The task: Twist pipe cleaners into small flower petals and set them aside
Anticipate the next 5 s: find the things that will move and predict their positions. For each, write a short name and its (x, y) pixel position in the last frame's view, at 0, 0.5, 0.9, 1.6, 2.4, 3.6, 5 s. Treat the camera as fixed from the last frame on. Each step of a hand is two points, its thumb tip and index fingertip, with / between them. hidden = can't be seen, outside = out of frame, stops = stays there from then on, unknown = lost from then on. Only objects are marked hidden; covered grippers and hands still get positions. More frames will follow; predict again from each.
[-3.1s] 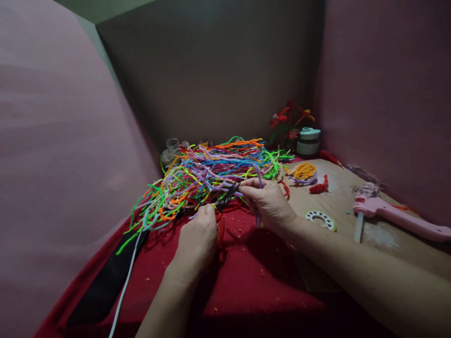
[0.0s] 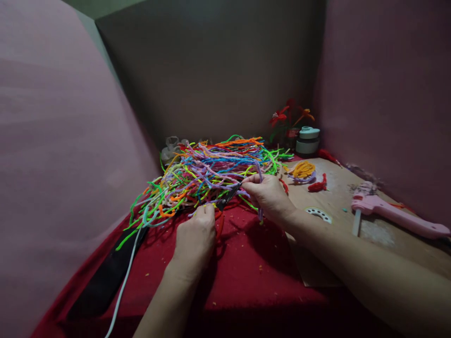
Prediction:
red and yellow handled scissors: (218, 206) (216, 207) (218, 221) stops
light purple pipe cleaner: (261, 180) (264, 188) (260, 186) (247, 190) (234, 203) (229, 196) (228, 197)
left hand: (206, 217)/(209, 216) (210, 220)/(211, 222) (225, 201)/(225, 210) (232, 182)/(235, 192) (229, 189)/(229, 193) (224, 185)/(223, 196) (224, 186)/(214, 201)
right hand: (242, 186)/(245, 188) (245, 179)/(254, 181) (239, 186)/(242, 186) (229, 196)/(233, 200) (231, 196)/(224, 212) (231, 196)/(230, 206) (230, 193)/(230, 204)

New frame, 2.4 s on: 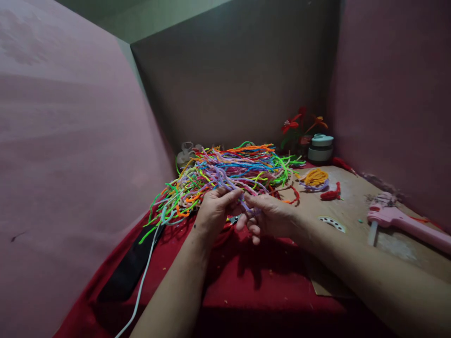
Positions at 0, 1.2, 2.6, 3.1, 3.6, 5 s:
light purple pipe cleaner: (247, 207) (242, 200) (241, 200) (240, 199) (243, 198) (237, 204)
left hand: (243, 193)/(242, 197) (238, 189)/(237, 200) (237, 190)/(228, 203) (240, 190)/(235, 203) (247, 193)/(240, 206) (241, 202)/(244, 200)
right hand: (244, 199)/(238, 214) (244, 199)/(243, 209) (243, 197)/(243, 207) (241, 205)/(241, 209) (241, 204)/(244, 211) (247, 206)/(249, 211)

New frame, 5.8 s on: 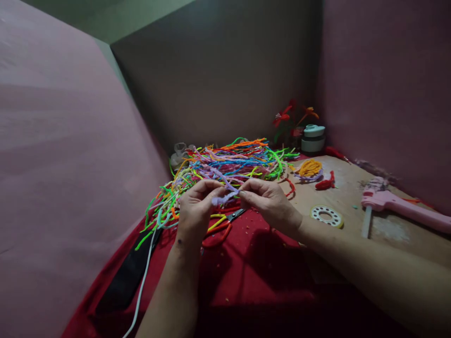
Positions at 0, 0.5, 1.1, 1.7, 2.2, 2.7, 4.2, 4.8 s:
light purple pipe cleaner: (226, 197) (234, 190) (231, 194) (237, 209) (235, 205) (234, 209) (232, 200) (233, 202)
left hand: (226, 191)/(225, 191) (238, 198)/(234, 207) (228, 192)/(224, 199) (236, 204)/(232, 211) (233, 197)/(231, 203) (233, 196)/(231, 202) (231, 188)/(231, 197) (236, 192)/(233, 201)
right hand: (241, 195)/(241, 202) (242, 203)/(241, 211) (236, 197)/(236, 207) (235, 199)/(233, 201) (235, 206)/(237, 216) (234, 202)/(235, 208) (234, 201)/(235, 208) (230, 203)/(235, 213)

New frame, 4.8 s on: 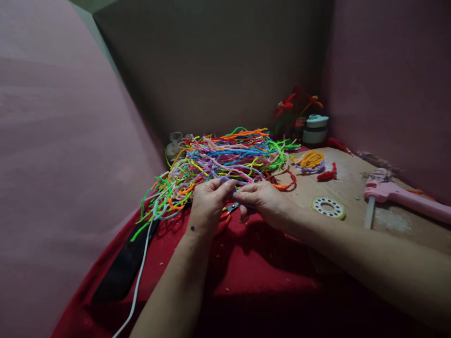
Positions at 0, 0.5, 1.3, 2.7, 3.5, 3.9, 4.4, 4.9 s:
light purple pipe cleaner: (233, 192) (238, 195) (239, 198) (243, 213) (255, 178) (252, 182) (245, 179) (243, 181)
left hand: (237, 182)/(234, 191) (240, 186)/(238, 191) (241, 185)/(238, 192) (242, 186)/(239, 191) (251, 199)/(260, 198) (249, 193)/(253, 192) (239, 189)/(243, 192) (241, 193)/(242, 196)
right hand: (231, 193)/(235, 204) (235, 193)/(233, 199) (234, 191)/(232, 202) (234, 197)/(234, 206) (249, 173)/(249, 175) (249, 177)/(252, 181) (247, 184)/(255, 191) (243, 188)/(249, 199)

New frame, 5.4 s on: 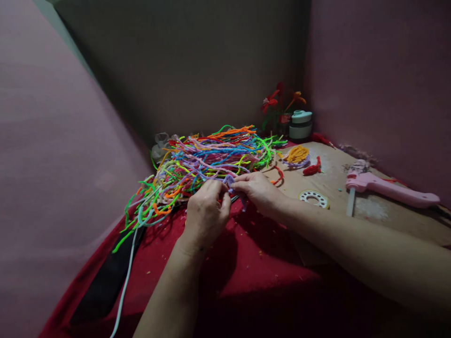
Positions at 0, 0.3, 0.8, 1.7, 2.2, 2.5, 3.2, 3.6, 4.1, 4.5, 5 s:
light purple pipe cleaner: (230, 183) (229, 182) (233, 179) (230, 182) (231, 183) (232, 183) (229, 179) (219, 176) (225, 175) (226, 176) (229, 176)
left hand: (225, 193)/(228, 196) (228, 194)/(229, 198) (227, 188)/(220, 186) (231, 193)/(229, 185) (232, 198)/(235, 184) (235, 205)/(234, 200) (229, 185)/(225, 192) (220, 182)/(215, 185) (227, 185)/(222, 190) (229, 187)/(226, 189) (230, 191)/(231, 186)
right hand: (231, 188)/(232, 194) (228, 190)/(231, 197) (233, 182)/(233, 188) (228, 181)/(227, 184) (228, 184)/(229, 184) (228, 184)/(230, 188) (225, 183)/(226, 185) (220, 193)/(228, 196) (225, 182)/(229, 186) (225, 183)/(233, 191) (225, 186)/(235, 193)

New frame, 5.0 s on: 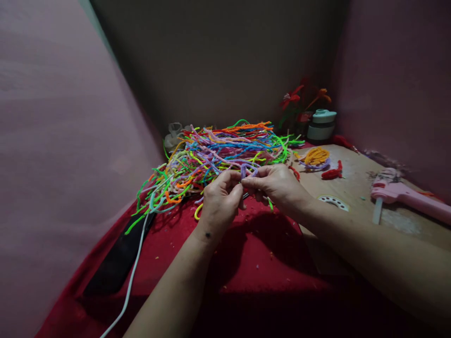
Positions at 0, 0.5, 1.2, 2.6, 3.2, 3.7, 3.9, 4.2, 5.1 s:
light purple pipe cleaner: (245, 171) (240, 170) (241, 173) (241, 185) (241, 185) (241, 189) (241, 188) (242, 187) (239, 193)
left hand: (245, 186)/(246, 181) (244, 180)/(242, 177) (243, 181)/(242, 179) (240, 201)/(245, 201) (236, 175)/(236, 183) (241, 182)/(237, 191) (240, 184)/(237, 190) (239, 184)/(236, 191) (234, 185)/(232, 191)
right hand: (241, 181)/(250, 189) (244, 173)/(246, 186) (243, 182)/(240, 180) (243, 191)/(248, 190) (242, 189)/(242, 190) (242, 186)/(242, 192) (245, 187)/(242, 192) (245, 190)/(247, 194) (246, 198)/(241, 198)

